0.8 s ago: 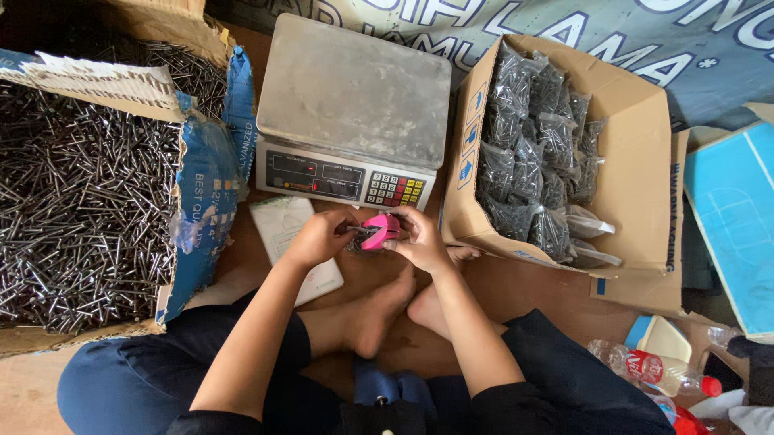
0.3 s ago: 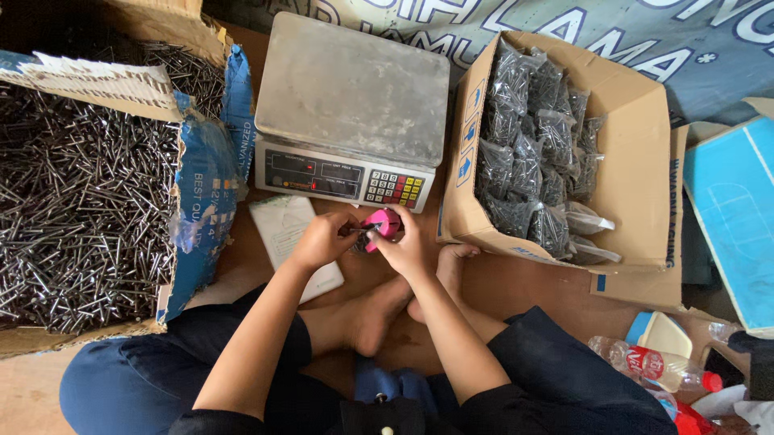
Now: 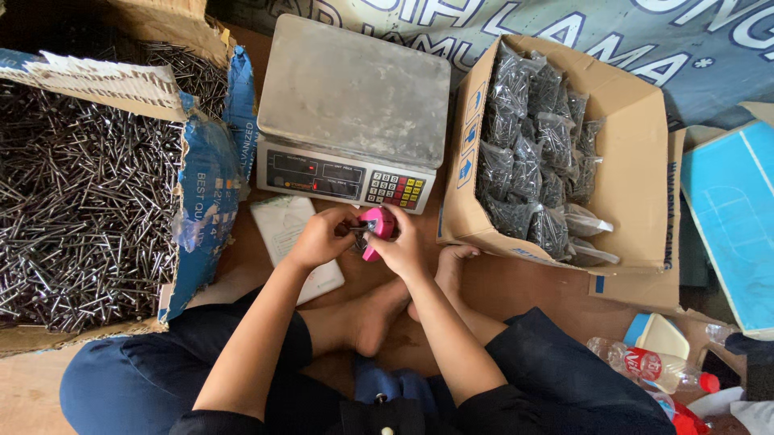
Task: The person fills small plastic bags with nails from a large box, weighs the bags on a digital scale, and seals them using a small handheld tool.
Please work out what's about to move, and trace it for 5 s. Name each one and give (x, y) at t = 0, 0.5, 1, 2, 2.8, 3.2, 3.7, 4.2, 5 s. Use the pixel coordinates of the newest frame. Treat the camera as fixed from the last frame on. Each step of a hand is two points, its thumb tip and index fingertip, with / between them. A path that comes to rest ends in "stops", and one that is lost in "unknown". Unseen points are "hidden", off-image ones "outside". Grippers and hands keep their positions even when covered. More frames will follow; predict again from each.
small pink handheld sealing tool: (379, 226) (374, 222) (373, 220) (411, 231) (401, 232) (407, 232) (407, 232) (407, 232) hidden
small clear plastic bag of nails: (358, 238) (347, 228) (353, 233) (369, 238) (381, 252) (404, 266) (517, 282) (606, 205) (550, 127)
left hand: (355, 236)/(357, 225) (351, 235)/(352, 218) (354, 248)/(355, 212) (383, 263)/(375, 219) (394, 277)/(379, 251) (421, 272)/(406, 265) (521, 298)/(514, 273) (612, 228)/(581, 210) (531, 163)/(547, 138)
right hand: (366, 236)/(380, 204) (359, 226)/(379, 203) (355, 227)/(376, 203) (421, 223)/(422, 225) (398, 237)/(399, 234) (406, 264)/(420, 250) (525, 296)/(528, 266) (618, 218)/(628, 205) (551, 169)/(559, 133)

